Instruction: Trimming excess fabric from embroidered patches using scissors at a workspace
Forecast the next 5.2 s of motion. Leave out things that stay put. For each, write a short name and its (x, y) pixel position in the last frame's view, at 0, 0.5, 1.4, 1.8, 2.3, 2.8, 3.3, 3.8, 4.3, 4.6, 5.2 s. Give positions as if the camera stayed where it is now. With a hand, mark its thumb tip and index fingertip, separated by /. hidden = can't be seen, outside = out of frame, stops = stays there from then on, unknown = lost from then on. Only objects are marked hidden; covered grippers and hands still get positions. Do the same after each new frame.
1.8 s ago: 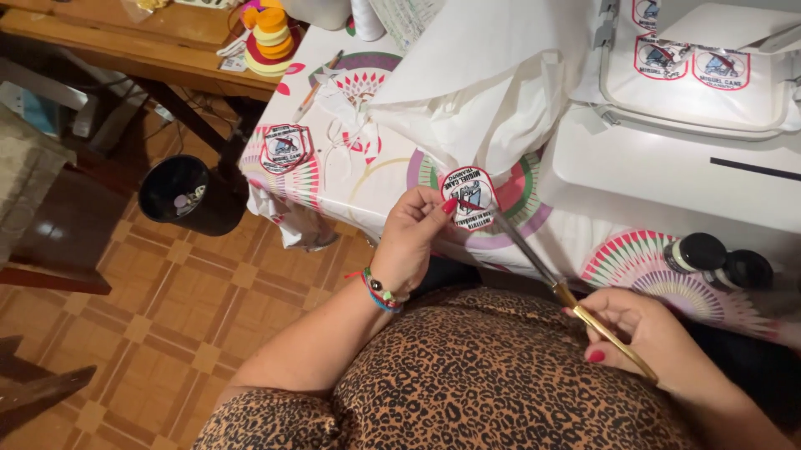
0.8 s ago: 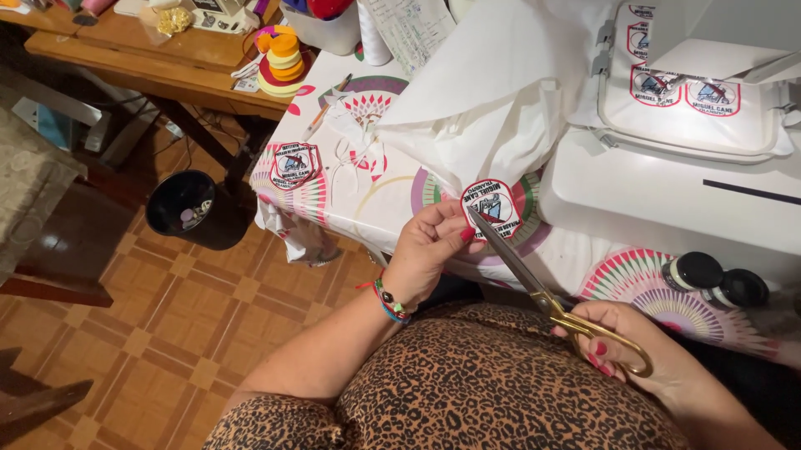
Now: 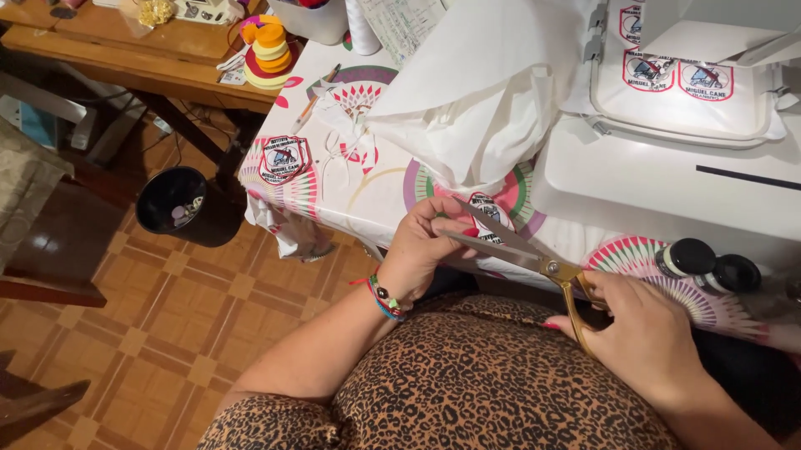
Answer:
gold-handled scissors: (551, 266) (554, 263) (540, 264) (523, 256) (558, 271) (539, 217) (547, 228) (540, 295) (549, 276) (547, 279) (597, 251)
red-bordered embroidered patch: (489, 219) (493, 211) (485, 218) (492, 234) (467, 237) (494, 255) (492, 235) (436, 207) (430, 198) (414, 202) (560, 269)
left hand: (468, 237)/(459, 215) (464, 240)/(469, 217) (436, 199)/(466, 218) (476, 242)/(471, 234) (441, 237)/(436, 193) (471, 253)/(464, 201) (480, 235)/(485, 225) (427, 201)/(433, 208) (403, 218)/(434, 195) (398, 226)/(416, 201) (520, 271)/(548, 252)
right hand: (553, 322)/(586, 278) (558, 310)/(587, 275) (546, 317)/(568, 281) (532, 311)/(548, 275) (542, 307)/(554, 277) (533, 276)/(551, 236) (539, 280)/(546, 248) (570, 340)/(541, 325) (564, 326)/(556, 306) (562, 332)/(558, 307) (578, 292)/(605, 250)

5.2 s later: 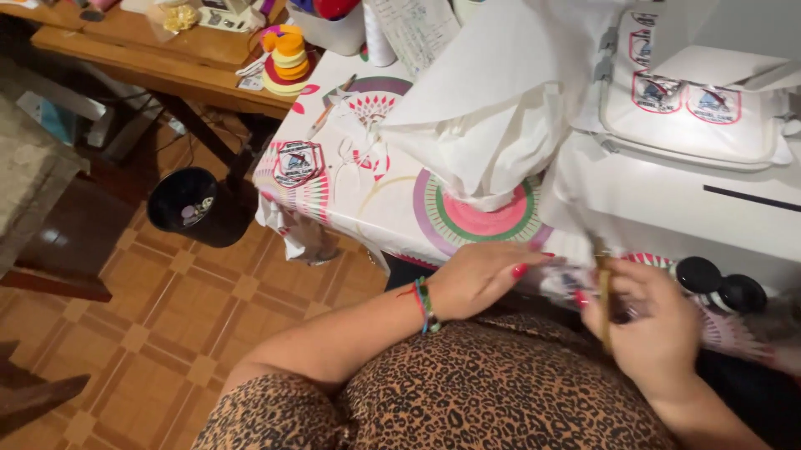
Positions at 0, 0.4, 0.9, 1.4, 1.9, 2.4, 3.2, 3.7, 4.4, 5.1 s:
gold-handled scissors: (601, 265) (617, 267) (593, 270) (624, 235) (612, 258) (546, 292) (550, 289) (558, 257) (559, 263) (441, 190)
red-bordered embroidered patch: (563, 281) (583, 287) (565, 293) (579, 263) (541, 252) (486, 204) (505, 220) (519, 248) (526, 251) (431, 266)
left hand: (524, 281)/(553, 264) (470, 236)/(455, 217) (407, 161)/(394, 146) (512, 268)/(506, 251) (524, 245)/(523, 228) (462, 210)/(473, 197) (482, 222)/(488, 212) (494, 241)/(508, 229) (502, 245)/(469, 259) (415, 256)/(418, 248)
right hand: (581, 304)/(608, 265) (603, 314)/(631, 276) (587, 315)/(610, 274) (596, 289)/(630, 259) (590, 311)/(620, 276) (572, 348)/(555, 327) (577, 338)/(554, 321) (546, 320)/(585, 269) (549, 312)/(583, 278) (449, 247)/(465, 205)

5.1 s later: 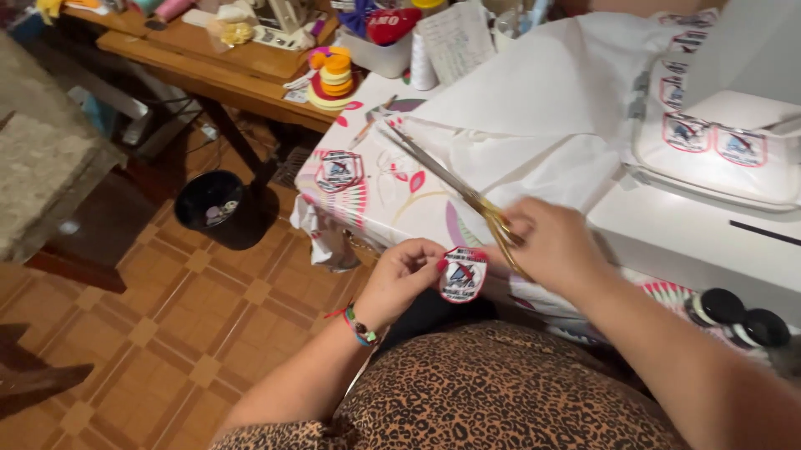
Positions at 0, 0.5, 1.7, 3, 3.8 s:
gold-handled scissors: (479, 204) (452, 192) (626, 321) (677, 328) (677, 323)
red-bordered embroidered patch: (462, 275) (403, 276) hidden (640, 365) (639, 353)
white fabric: (526, 131) (526, 131) (526, 131) (531, 148) (518, 146)
left hand: (448, 264)/(451, 257) (388, 266)/(391, 260) (572, 310)/(566, 294) (582, 290)/(579, 223) (450, 250)/(434, 205)
right hand: (483, 257)/(500, 220) (477, 241)/(469, 196) (670, 392)/(652, 350) (661, 390)/(697, 332) (660, 376)/(691, 316)

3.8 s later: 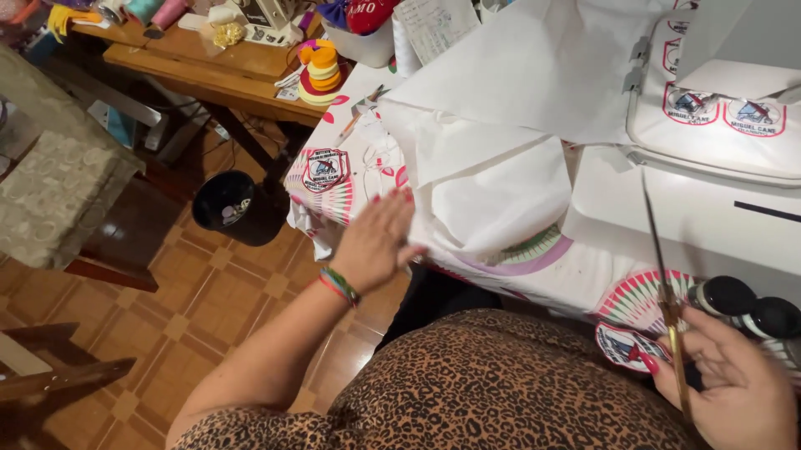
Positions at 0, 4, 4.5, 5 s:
gold-handled scissors: (671, 315) (606, 270) stops
red-bordered embroidered patch: (630, 347) (581, 283) stops
left hand: (428, 248)/(414, 201) (405, 374)/(417, 366) (400, 86)/(408, 59) (296, 191)/(298, 170)

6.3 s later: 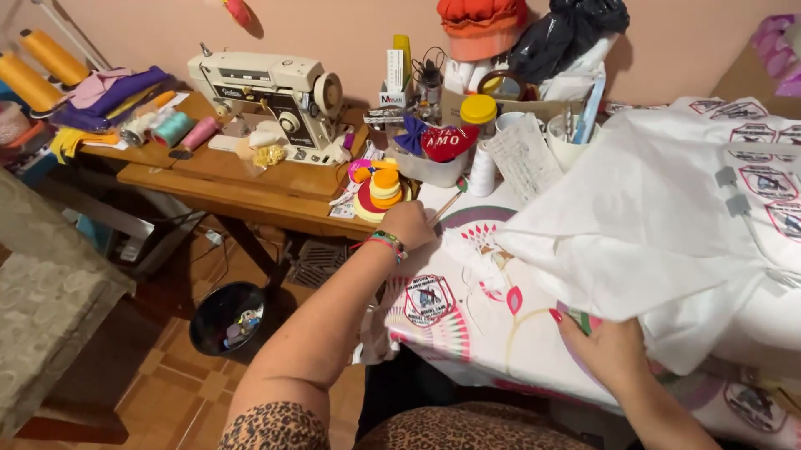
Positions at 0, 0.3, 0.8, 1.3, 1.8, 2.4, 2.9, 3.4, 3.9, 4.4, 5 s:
gold-handled scissors: (763, 381) (763, 381) (763, 381) (763, 381) (763, 381) (763, 381) (763, 381) (763, 381) (771, 386) (781, 383) (788, 388)
stack of embroidered patches: (427, 300) (427, 300) (427, 300) (419, 303) (422, 305) (554, 404) outside outside (779, 418) (787, 410) (749, 393)
white fabric: (651, 238) (629, 237) (627, 229) (625, 248) stops
orange and white pencil: (446, 206) (457, 186) (448, 191) stops
left hand: (428, 233)/(421, 223) (446, 200)/(443, 195) (438, 229)/(456, 211) (422, 310)/(414, 274) (427, 313)/(418, 281) (546, 386)/(555, 383) (534, 323)/(545, 311) outside (771, 427)/(779, 419) (775, 425)/(783, 412) (632, 410)/(626, 403)
right hand: (562, 321)/(594, 290) (533, 298)/(569, 287) (477, 244)/(485, 212) (454, 240)/(441, 230) (478, 415)/(457, 397) (557, 413)/(559, 387) outside outside/(781, 427) outside/(799, 377) outside (782, 400)/(788, 394)

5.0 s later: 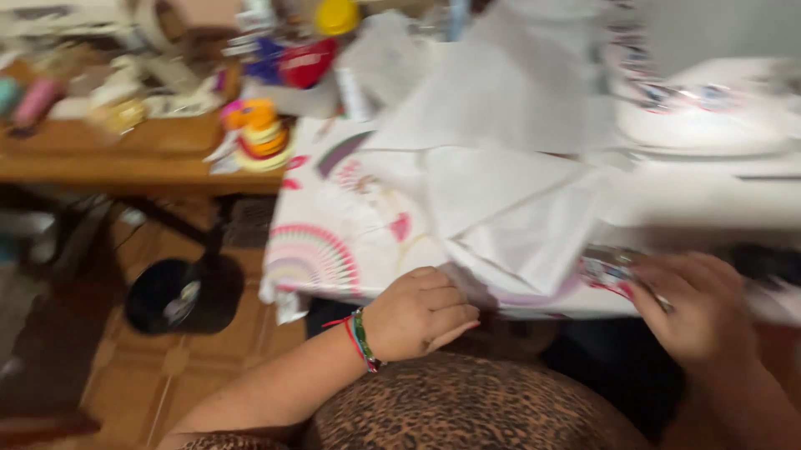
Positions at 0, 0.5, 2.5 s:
gold-handled scissors: (632, 265) (587, 263) hidden
black waste bin: (173, 296) (173, 296) (206, 335)
left hand: (477, 323)/(476, 316) (332, 282)/(300, 222) (236, 373)/(242, 367)
right hand: (632, 276)/(636, 269) (459, 353)/(439, 306) (281, 281)/(266, 283)

